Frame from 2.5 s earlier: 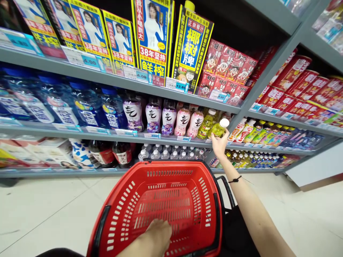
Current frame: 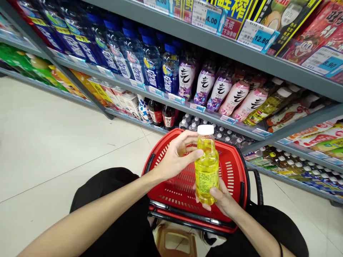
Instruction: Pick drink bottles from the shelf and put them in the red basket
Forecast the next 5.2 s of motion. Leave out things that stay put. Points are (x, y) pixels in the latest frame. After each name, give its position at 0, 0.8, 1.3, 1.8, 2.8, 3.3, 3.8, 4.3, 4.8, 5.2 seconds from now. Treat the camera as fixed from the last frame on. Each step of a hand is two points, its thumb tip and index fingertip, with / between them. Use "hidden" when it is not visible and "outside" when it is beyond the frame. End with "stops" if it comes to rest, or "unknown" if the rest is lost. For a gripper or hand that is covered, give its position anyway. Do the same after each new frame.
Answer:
left hand: (205, 154)/(200, 139) (205, 148)/(199, 138) (204, 148)/(198, 139) (206, 153)/(198, 140) (205, 165)/(203, 146) (204, 163)/(203, 145) (203, 155)/(201, 141) (203, 150)/(199, 139) (204, 160)/(198, 145) (205, 164)/(199, 148)
right hand: (210, 190)/(200, 179) (214, 181)/(196, 185) (215, 182)/(195, 183) (215, 185)/(198, 195) (208, 197)/(200, 177) (208, 195)/(199, 179) (214, 183)/(202, 181) (218, 180)/(202, 185) (219, 169)/(202, 175) (217, 169)/(203, 172)

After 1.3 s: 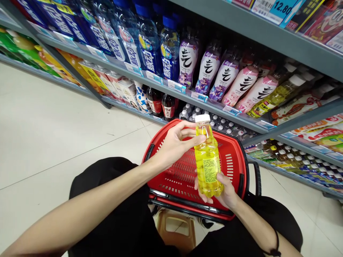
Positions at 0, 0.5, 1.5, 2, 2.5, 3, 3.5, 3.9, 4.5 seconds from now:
left hand: (207, 139)/(199, 129) (208, 144)/(199, 131) (207, 157)/(206, 136) (206, 155)/(205, 136) (205, 146)/(203, 132) (205, 141)/(200, 129) (206, 152)/(200, 135) (207, 156)/(201, 139) (205, 154)/(204, 135)
right hand: (216, 174)/(196, 175) (216, 177)/(198, 186) (209, 189)/(201, 169) (209, 187)/(199, 171) (215, 175)/(202, 173) (220, 172)/(202, 177) (220, 161)/(202, 166) (218, 161)/(203, 164) (215, 160)/(201, 166)

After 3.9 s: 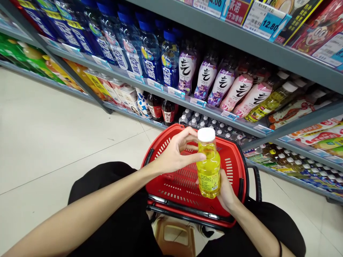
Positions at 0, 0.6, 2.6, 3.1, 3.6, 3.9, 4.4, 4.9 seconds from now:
yellow drink bottle with white cap: (271, 102) (271, 102) (271, 102) (271, 102) (271, 102) (271, 102) (268, 112) (276, 112)
right hand: (216, 165)/(202, 168) (214, 164)/(200, 170) (249, 173)/(244, 174) (244, 174)/(238, 174) (242, 177)/(238, 175) (238, 179)/(235, 176) (232, 178)/(230, 175) (230, 181)/(227, 176)

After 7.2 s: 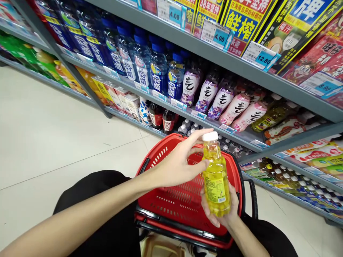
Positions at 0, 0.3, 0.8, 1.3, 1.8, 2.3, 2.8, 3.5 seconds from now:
yellow drink bottle with white cap: (215, 176) (216, 180) (218, 182) (217, 181) (217, 178) stops
left hand: (212, 163)/(214, 132) (213, 167)/(221, 137) (215, 170)/(223, 140) (215, 167)/(222, 139) (214, 158)/(213, 135) stops
right hand: (225, 181)/(200, 195) (227, 184)/(201, 201) (229, 185)/(205, 206) (229, 185)/(205, 205) (228, 183)/(212, 218) stops

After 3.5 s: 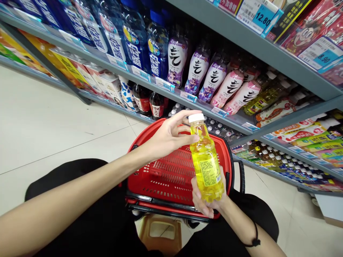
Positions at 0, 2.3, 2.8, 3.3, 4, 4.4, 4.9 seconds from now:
yellow drink bottle with white cap: (205, 158) (197, 162) hidden hidden (219, 162) (218, 167) (217, 175)
yellow drink bottle with white cap: (265, 97) (265, 97) (265, 97) (265, 97) (261, 105) (273, 121) (215, 165)
left hand: (201, 141)/(201, 115) (193, 161)/(194, 156) unknown
right hand: (214, 163)/(200, 198) (212, 164)/(213, 163) unknown

